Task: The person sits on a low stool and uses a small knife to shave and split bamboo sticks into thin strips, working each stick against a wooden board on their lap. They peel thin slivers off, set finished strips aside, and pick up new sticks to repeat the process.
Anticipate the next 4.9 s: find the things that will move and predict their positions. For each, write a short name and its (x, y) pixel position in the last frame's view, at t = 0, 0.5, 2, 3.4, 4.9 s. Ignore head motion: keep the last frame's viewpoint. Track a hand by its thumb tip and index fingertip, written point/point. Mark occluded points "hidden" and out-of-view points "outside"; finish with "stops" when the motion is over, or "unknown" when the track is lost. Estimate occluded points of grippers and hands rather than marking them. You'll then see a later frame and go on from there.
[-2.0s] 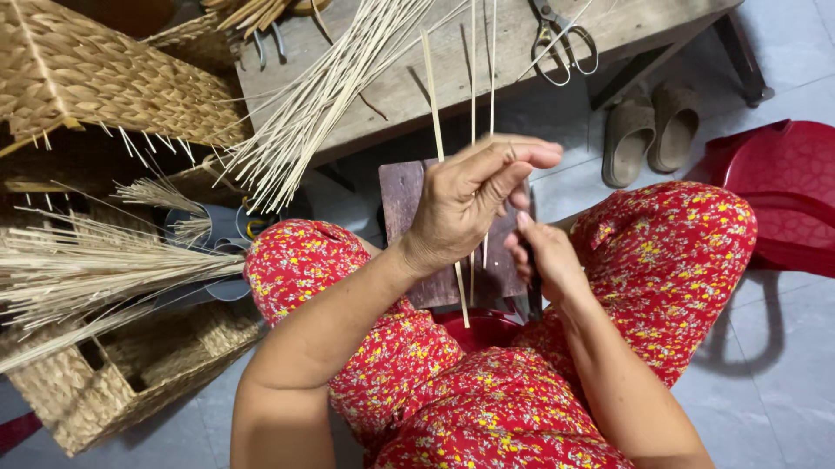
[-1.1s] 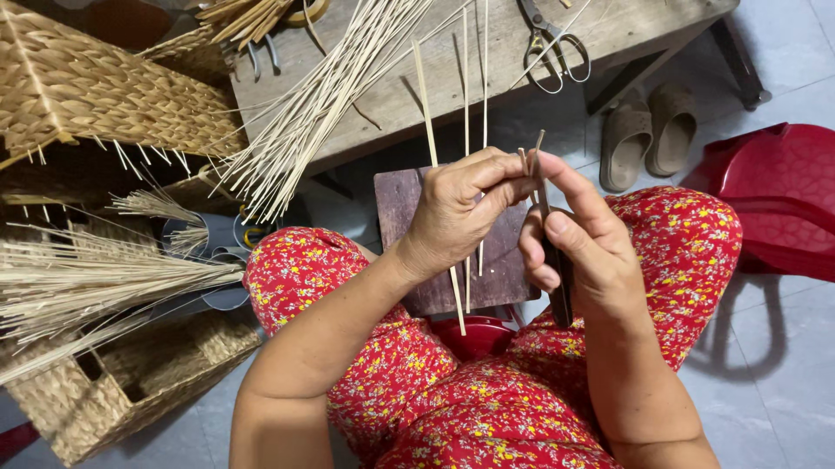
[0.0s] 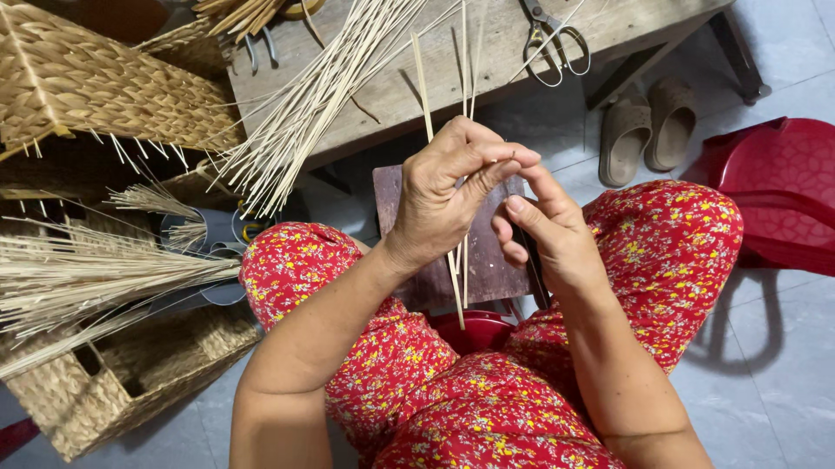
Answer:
small black-handled knife: (528, 254) (558, 249) (593, 263) (661, 280) (599, 282)
long pale bamboo strip: (549, 178) (573, 183) (635, 195) (623, 280) (570, 267)
left hand: (516, 166)/(524, 153) (460, 200)/(498, 202) (580, 266)/(586, 284) (547, 332)/(549, 356) (520, 301)/(533, 296)
right hand: (512, 198)/(507, 154) (554, 248)/(560, 209) (593, 266)/(590, 229) (663, 265)/(669, 242) (574, 257)/(573, 263)

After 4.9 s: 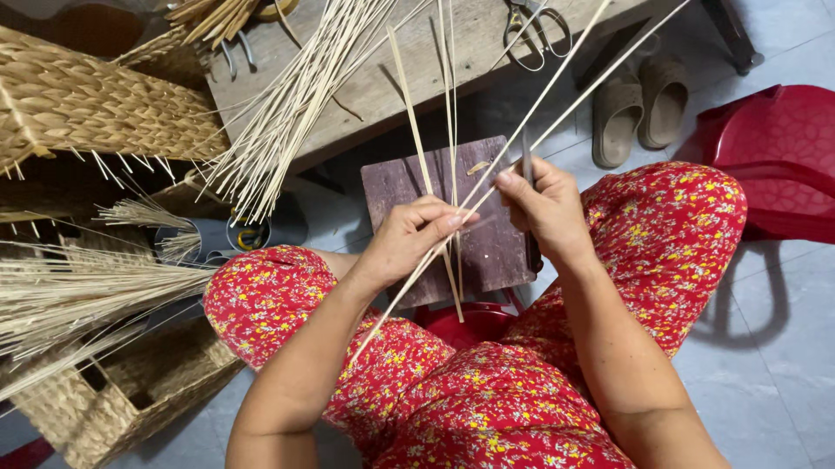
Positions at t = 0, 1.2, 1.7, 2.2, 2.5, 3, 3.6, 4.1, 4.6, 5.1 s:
small black-handled knife: (530, 198) (588, 181) (576, 177) (589, 176) (532, 211) (565, 182) (522, 213) (473, 208) (473, 254) (454, 246)
long pale bamboo strip: (502, 186) (590, 141) (566, 153) (574, 156) (533, 151) hidden hidden hidden hidden hidden
thin split bamboo sliver: (493, 169) (268, 105) hidden hidden hidden hidden hidden hidden hidden hidden
wide flat bamboo strip: (425, 173) (425, 173) (425, 173) (425, 173) (425, 173) (425, 173) (406, 142) (319, 80) (286, 93) (185, 121)
left hand: (459, 221)/(473, 218) (294, 65)/(291, 54) (395, 98)/(391, 89) (506, 216)/(512, 226) (501, 198)/(503, 208) (416, 138)/(409, 143) (411, 120)/(408, 128) (343, 67)/(344, 55) (249, 8)/outside (20, 18)/outside
right hand: (504, 176)/(506, 183) (592, 130)/(583, 133) (569, 137)/(566, 141) (606, 126)/(598, 129) (521, 164)/(512, 167) (588, 126)/(566, 133) (517, 157)/(500, 159) (442, 214)/(437, 201) (430, 246)/(436, 256) (423, 262)/(423, 266)

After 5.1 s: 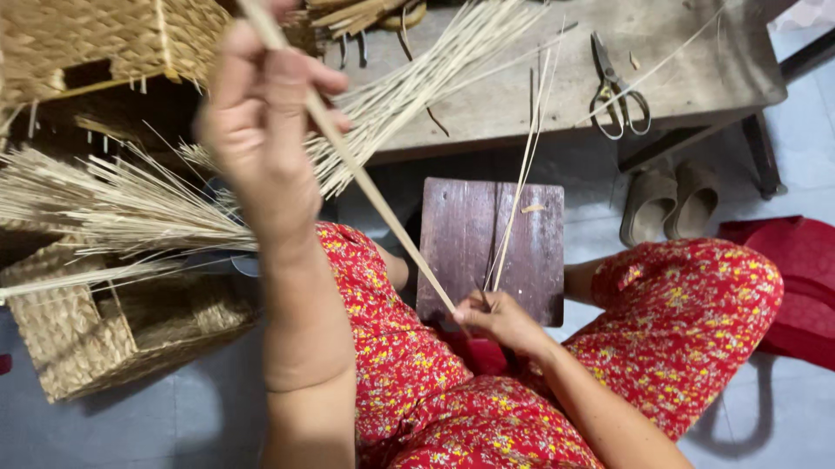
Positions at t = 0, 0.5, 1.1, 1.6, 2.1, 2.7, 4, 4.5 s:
small black-handled knife: (489, 309) (500, 313) (611, 268) (608, 284) (612, 286) (633, 284) (590, 308) (492, 285)
wide flat bamboo strip: (346, 156) hidden (642, 181) (639, 207) (641, 212) (652, 233) (667, 202) (522, 146)
left hand: (290, 61)/(294, 34) (367, 130)/(374, 128) (574, 226)/(593, 188) (576, 242)/(598, 207) (574, 242)/(600, 213) (568, 261)/(591, 238) (627, 221)/(624, 209) (568, 72)/(568, 61)
right hand: (457, 316)/(454, 319) (500, 300)/(478, 294) (641, 268)/(616, 185) (630, 284)/(614, 218) (632, 279)/(614, 223) (658, 273)/(641, 231) (570, 250)/(554, 220) (480, 260)/(480, 258)

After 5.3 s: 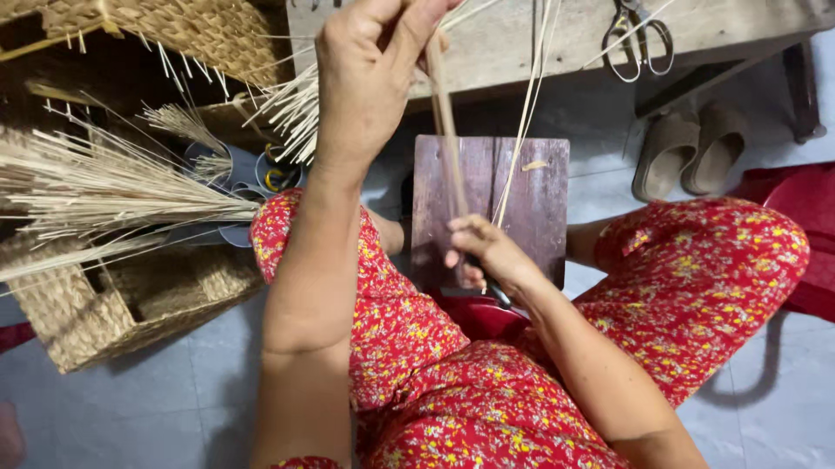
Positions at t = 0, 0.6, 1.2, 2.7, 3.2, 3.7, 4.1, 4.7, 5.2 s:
small black-handled knife: (485, 274) (530, 211) (573, 194) (508, 279) (752, 259) (716, 232) (672, 200) (614, 219) (611, 223)
wide flat bamboo strip: (446, 130) (519, 143) (588, 119) (493, 116) stops
narrow bamboo strip: hidden (469, 149) (438, 16) (402, 97) (469, 127) (665, 225) (597, 158) (597, 148) (593, 155)
left hand: (432, 9)/(448, 7) (486, 97)/(494, 80) (450, 6)/outside outside outside (637, 254)/(653, 200) (565, 191)/(600, 151) (567, 178)/(601, 131) (569, 177)/(598, 136)
right hand: (456, 236)/(451, 230) (509, 194)/(509, 200) (556, 177)/(556, 173) (473, 256)/(473, 264) (709, 258)/(713, 239) (717, 240)/(736, 226) (725, 174)/(663, 114) (649, 192)/(632, 134) (649, 200)/(627, 140)

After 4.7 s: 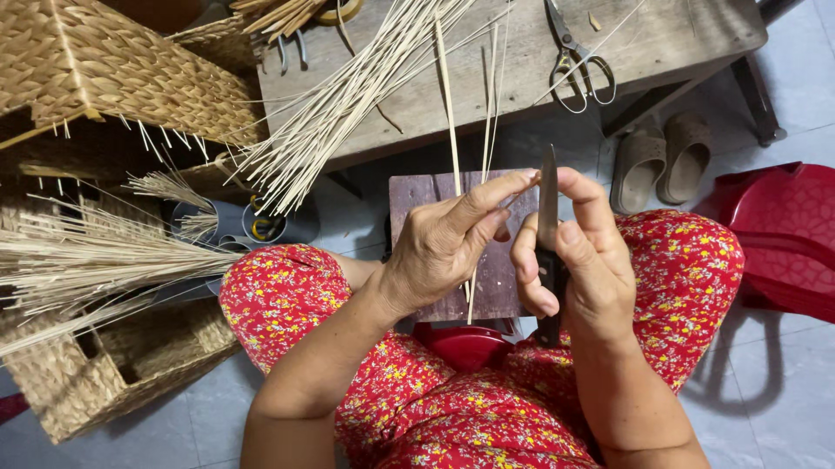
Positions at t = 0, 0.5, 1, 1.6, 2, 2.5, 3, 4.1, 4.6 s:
small black-handled knife: (548, 250) (545, 254) (539, 259) (532, 261) (530, 262) (527, 257) (527, 256) (518, 261) (527, 259)
narrow bamboo strip: (524, 188) (521, 195) (521, 194) (515, 195) (514, 195) (512, 190) (511, 192) (504, 194) (514, 193)
left hand: (505, 214)/(523, 174) (505, 215)/(518, 180) (501, 214)/(513, 179) (495, 212)/(507, 181) (495, 208)/(505, 180) (488, 206)/(501, 176) (489, 208)/(502, 178) (494, 209)/(493, 186) (497, 210)/(496, 194)
right hand: (572, 224)/(555, 172) (572, 232)/(551, 178) (564, 237)/(541, 185) (557, 240)/(536, 188) (554, 241)/(534, 188) (546, 237)/(532, 186) (545, 235)/(529, 191) stops

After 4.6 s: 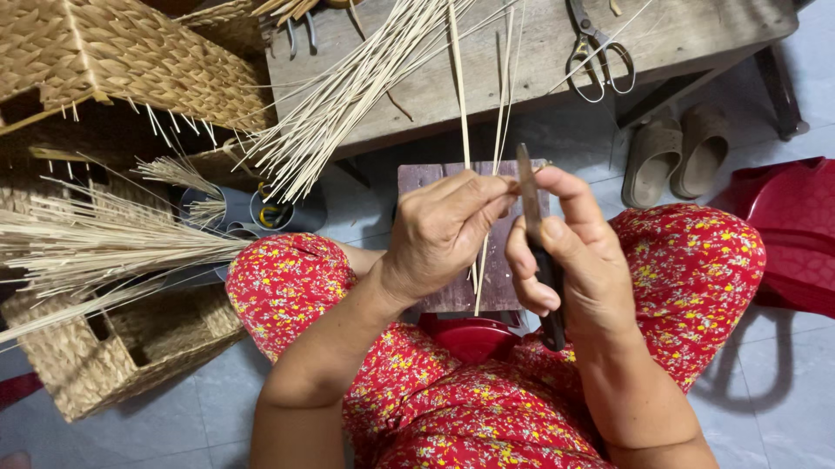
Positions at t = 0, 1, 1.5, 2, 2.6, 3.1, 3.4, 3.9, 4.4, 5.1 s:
small black-handled knife: (539, 248) (535, 246) (543, 237) (551, 231) (511, 236) (506, 236) (497, 246) (469, 260) (468, 264) (495, 241)
wide flat bamboo strip: (466, 146) (466, 146) (466, 146) (466, 146) (466, 146) (466, 146) (466, 146) (466, 146) (466, 146) (467, 119)
narrow bamboo strip: (528, 180) (544, 157) (566, 144) (604, 131) (548, 139) (545, 130) (515, 117) (429, 143) (354, 60) hidden
left hand: (510, 197)/(510, 180) (495, 214)/(498, 188) (490, 207)/(495, 197) (486, 202)/(493, 195) (483, 195)/(482, 195) (479, 199)/(485, 187) (480, 174)/(480, 149) (430, 115)/(438, 125) (345, 43)/(351, 38) (405, 73)/(407, 65)
right hand: (553, 224)/(538, 176) (543, 214)/(526, 181) (554, 205)/(535, 172) (562, 201)/(547, 165) (514, 200)/(500, 178) (506, 201)/(490, 184) (488, 202)/(476, 188) (453, 230)/(440, 218) (453, 237)/(441, 227) (473, 205)/(481, 187)

